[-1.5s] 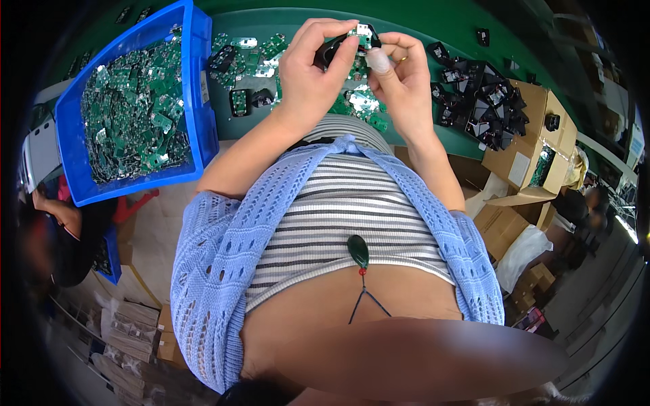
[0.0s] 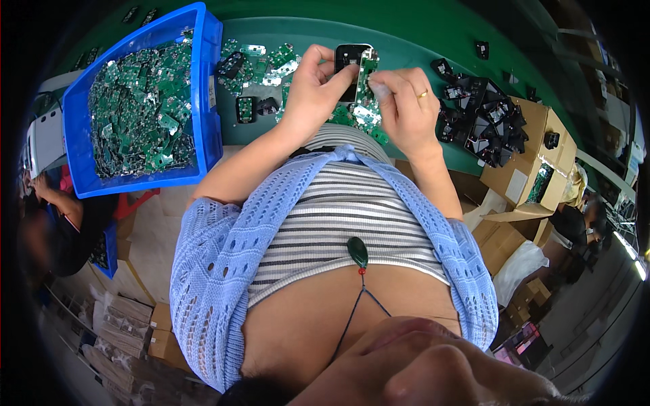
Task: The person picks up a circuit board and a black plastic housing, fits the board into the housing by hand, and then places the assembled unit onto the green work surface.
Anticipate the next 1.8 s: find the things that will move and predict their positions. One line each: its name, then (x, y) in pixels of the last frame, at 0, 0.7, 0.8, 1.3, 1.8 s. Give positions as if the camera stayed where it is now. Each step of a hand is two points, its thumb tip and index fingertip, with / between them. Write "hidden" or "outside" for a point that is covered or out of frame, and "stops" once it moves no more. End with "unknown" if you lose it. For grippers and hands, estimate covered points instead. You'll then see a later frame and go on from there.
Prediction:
green circuit board: (368, 73) (373, 75) (367, 62) (325, 23) (355, 1)
black plastic housing: (350, 69) (374, 63) (367, 59) (324, 23) (354, 1)
black plastic housing: (481, 49) (481, 49) (481, 49) (464, 54) (391, 82)
left hand: (357, 68)/(346, 64) (366, 65)/(358, 59) (359, 54)/(355, 52) (323, 19)/(312, 19) (386, 59)/(385, 73)
right hand: (373, 85)/(376, 77) (380, 81)/(377, 65) (392, 67)/(395, 53) (453, 54)/(477, 46) (381, 100)/(383, 90)

